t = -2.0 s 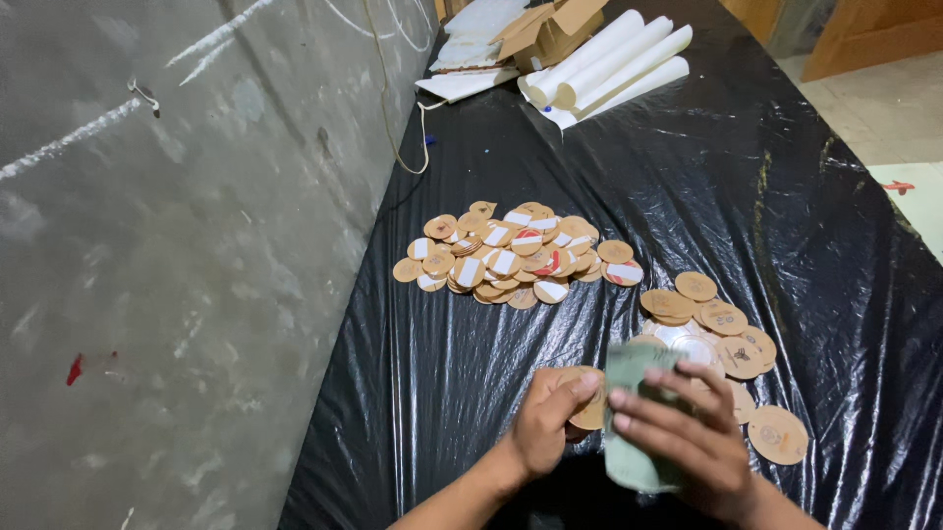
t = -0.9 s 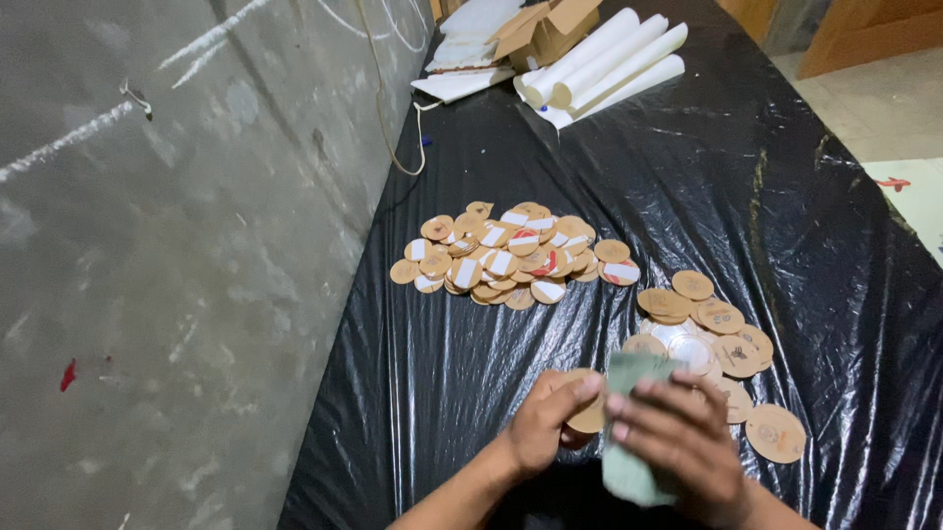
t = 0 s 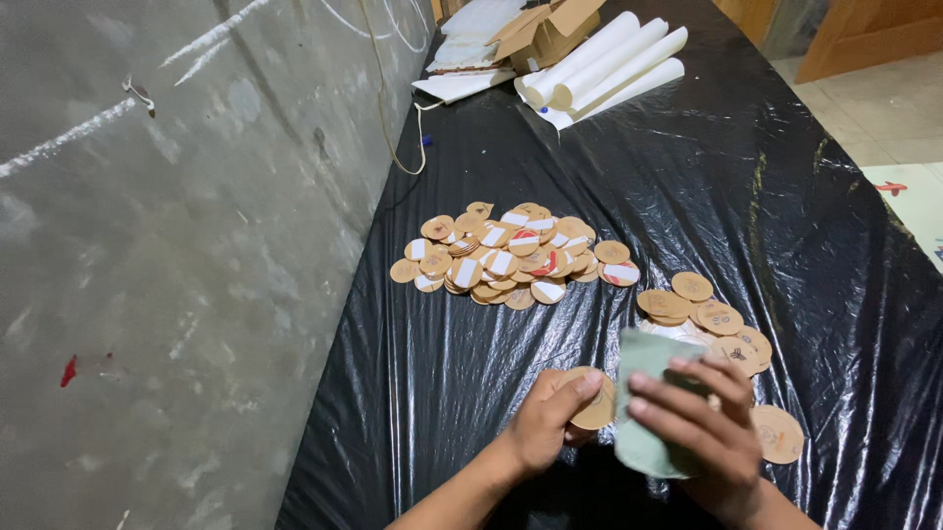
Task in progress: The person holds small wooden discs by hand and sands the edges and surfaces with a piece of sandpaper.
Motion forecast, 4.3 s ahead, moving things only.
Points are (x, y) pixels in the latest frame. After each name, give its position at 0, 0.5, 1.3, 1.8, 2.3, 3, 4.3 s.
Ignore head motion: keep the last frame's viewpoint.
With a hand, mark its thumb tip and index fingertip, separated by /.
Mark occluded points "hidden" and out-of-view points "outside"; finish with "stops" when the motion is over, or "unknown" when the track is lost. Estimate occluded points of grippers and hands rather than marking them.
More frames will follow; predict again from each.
green sandpaper sheet: (659, 403) (635, 410) (635, 429) (640, 420) (636, 427) (635, 431) (707, 346)
small wooden disc: (585, 397) (579, 392) (583, 396) (582, 395) (582, 395) (586, 394) (590, 362)
left hand: (598, 376)/(607, 411) (590, 367)/(581, 406) (593, 372)/(582, 408) (592, 372)/(581, 409) (589, 372)/(583, 405) (597, 373)/(596, 408) (597, 377)/(579, 340)
right hand: (633, 436)/(637, 404) (635, 445)/(608, 410) (634, 459)/(604, 430) (628, 447)/(611, 420) (625, 455)/(606, 429) (635, 465)/(602, 434) (707, 351)/(695, 329)

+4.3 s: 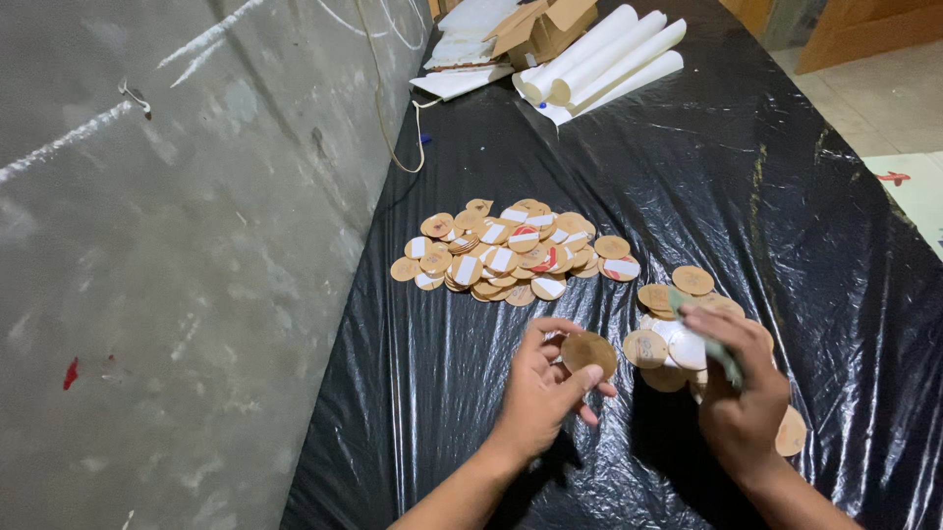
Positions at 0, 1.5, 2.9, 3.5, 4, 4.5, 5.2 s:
green sandpaper sheet: (706, 339) (634, 391) (621, 392) (698, 336) (708, 333) (700, 345) (701, 349)
small wooden disc: (589, 356) (584, 370) (580, 356) (565, 359) (564, 343) (617, 334) (638, 332)
left hand: (596, 371)/(578, 334) (583, 355)/(586, 346) (576, 356)/(553, 354) (561, 353)/(559, 338) (563, 368)/(557, 348) (623, 385)/(606, 340) (592, 347)/(577, 300)
right hand: (706, 343)/(693, 321) (625, 425)/(613, 390) (606, 427)/(600, 393) (685, 350)/(694, 318) (686, 364)/(695, 320) (688, 361)/(681, 331) (698, 361)/(683, 337)

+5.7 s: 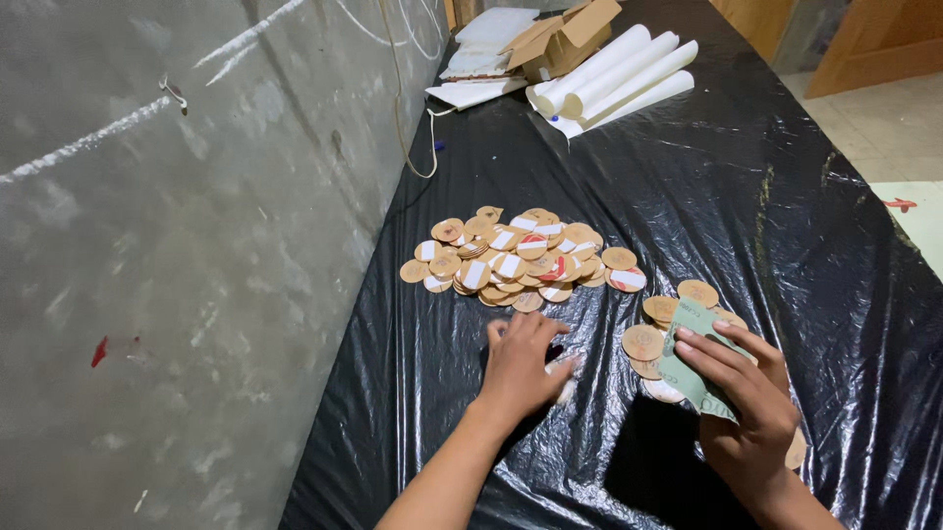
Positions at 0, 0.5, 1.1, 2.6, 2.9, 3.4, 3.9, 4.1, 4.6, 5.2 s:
green sandpaper sheet: (700, 358) (699, 358) (656, 373) (623, 411) (623, 418) (630, 423) (622, 429) (628, 428) (629, 431) (640, 398)
small wooden disc: (557, 371) (556, 378) (593, 367) (581, 380) (582, 384) (585, 390) stops
left hand: (577, 360)/(566, 333) (566, 392)/(557, 375) (586, 354)/(589, 359) (583, 355)/(589, 372) (587, 357)/(589, 382) (591, 362)/(591, 384) (589, 364)/(583, 392) stops
right hand: (724, 398)/(685, 351) (687, 375)/(683, 348) (634, 403)/(639, 367) (627, 451)/(601, 413) (616, 465)/(597, 426) (612, 458)/(601, 432) (593, 464)/(596, 439) (601, 462)/(602, 436) (622, 478)/(598, 442) (635, 429)/(618, 398)

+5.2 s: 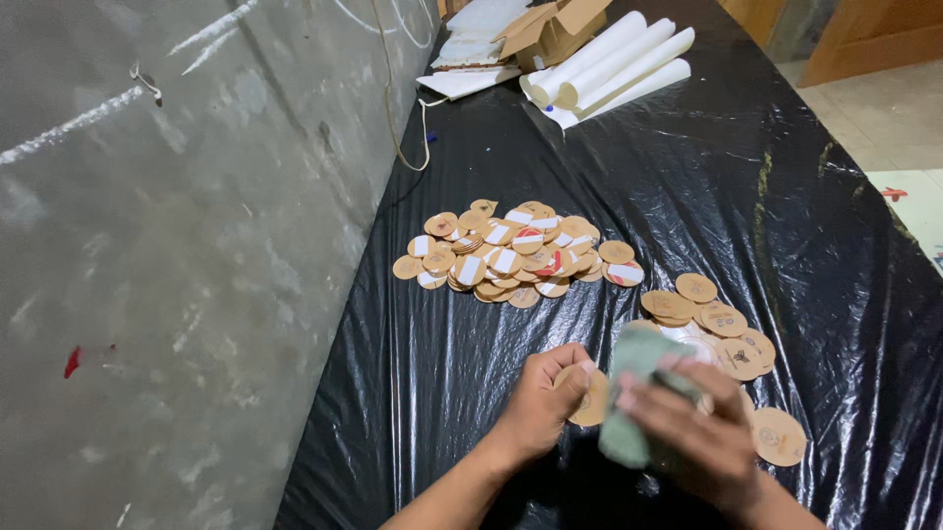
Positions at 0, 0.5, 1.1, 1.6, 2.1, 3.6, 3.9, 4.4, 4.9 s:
green sandpaper sheet: (645, 397) (633, 419) (636, 423) (645, 420) (677, 371) (659, 429) (650, 442) (645, 452) (668, 441)
left hand: (592, 367)/(582, 392) (590, 358)/(582, 386) (593, 363)/(582, 389) (600, 369)/(590, 390) (597, 364)/(598, 386) (603, 381)/(595, 360) (597, 379)/(592, 357) (599, 381)/(595, 360) (597, 387)/(595, 362)
right hand: (640, 429)/(623, 398) (624, 456)/(602, 424) (621, 461)/(609, 424) (623, 444)/(619, 423) (670, 361)/(680, 351) (647, 448)/(666, 428) (660, 438)/(665, 452) (661, 446)/(667, 466) (695, 431)/(690, 453)

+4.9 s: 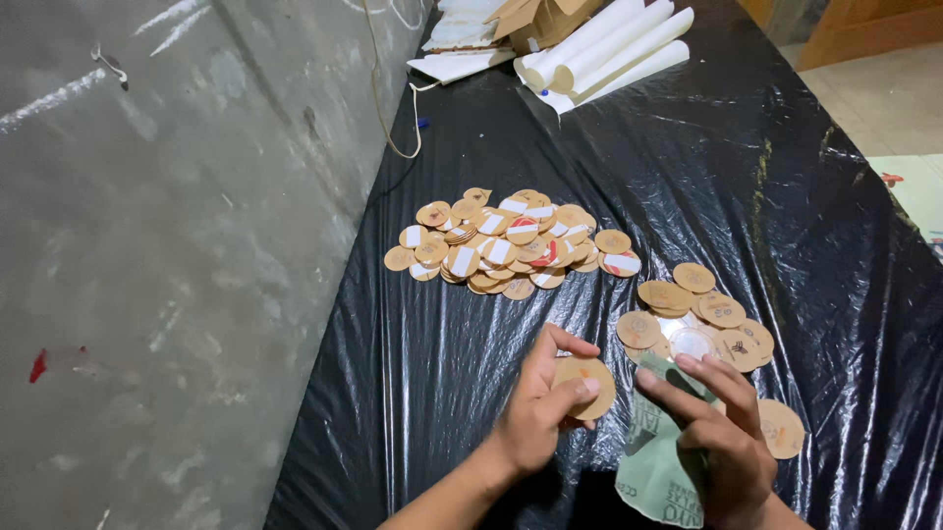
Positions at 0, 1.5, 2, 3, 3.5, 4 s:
green sandpaper sheet: (665, 439) (642, 466) (682, 422) (652, 451) (639, 450) (622, 468)
left hand: (592, 382)/(590, 357) (593, 403)/(598, 379) (597, 401)/(598, 374) (593, 375)/(606, 363) stops
right hand: (693, 429)/(687, 451) (663, 487)/(612, 442) (661, 417)/(705, 415) (649, 459)/(624, 416) (657, 464)/(621, 411) (641, 498)/(604, 440)

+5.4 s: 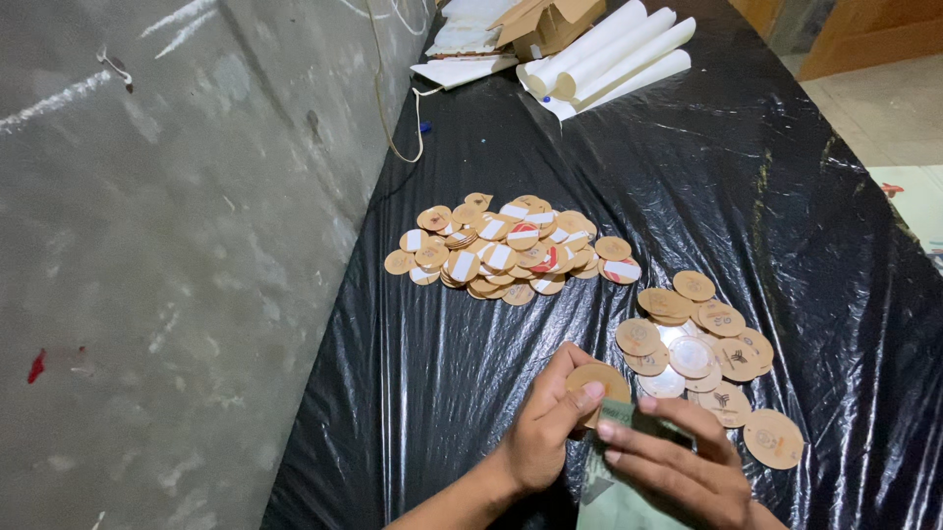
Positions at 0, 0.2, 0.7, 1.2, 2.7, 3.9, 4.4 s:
green sandpaper sheet: (637, 474) (651, 466) (656, 458) (741, 398) (627, 470) (637, 476) (635, 482)
small wooden disc: (597, 395) (596, 397) (594, 396) (600, 391) (592, 397) (590, 406) (584, 412)
left hand: (596, 387)/(599, 385) (597, 388)/(599, 387) (595, 386)/(595, 389) (604, 384)/(608, 385) (599, 382)/(613, 402) (598, 392)/(615, 415) (595, 397)/(591, 432)
right hand: (637, 458)/(615, 447) (661, 489)/(626, 436) (657, 471)/(624, 429) (690, 377)/(688, 377) (651, 492)/(605, 441) (661, 491)/(615, 444) (631, 473)/(612, 453)

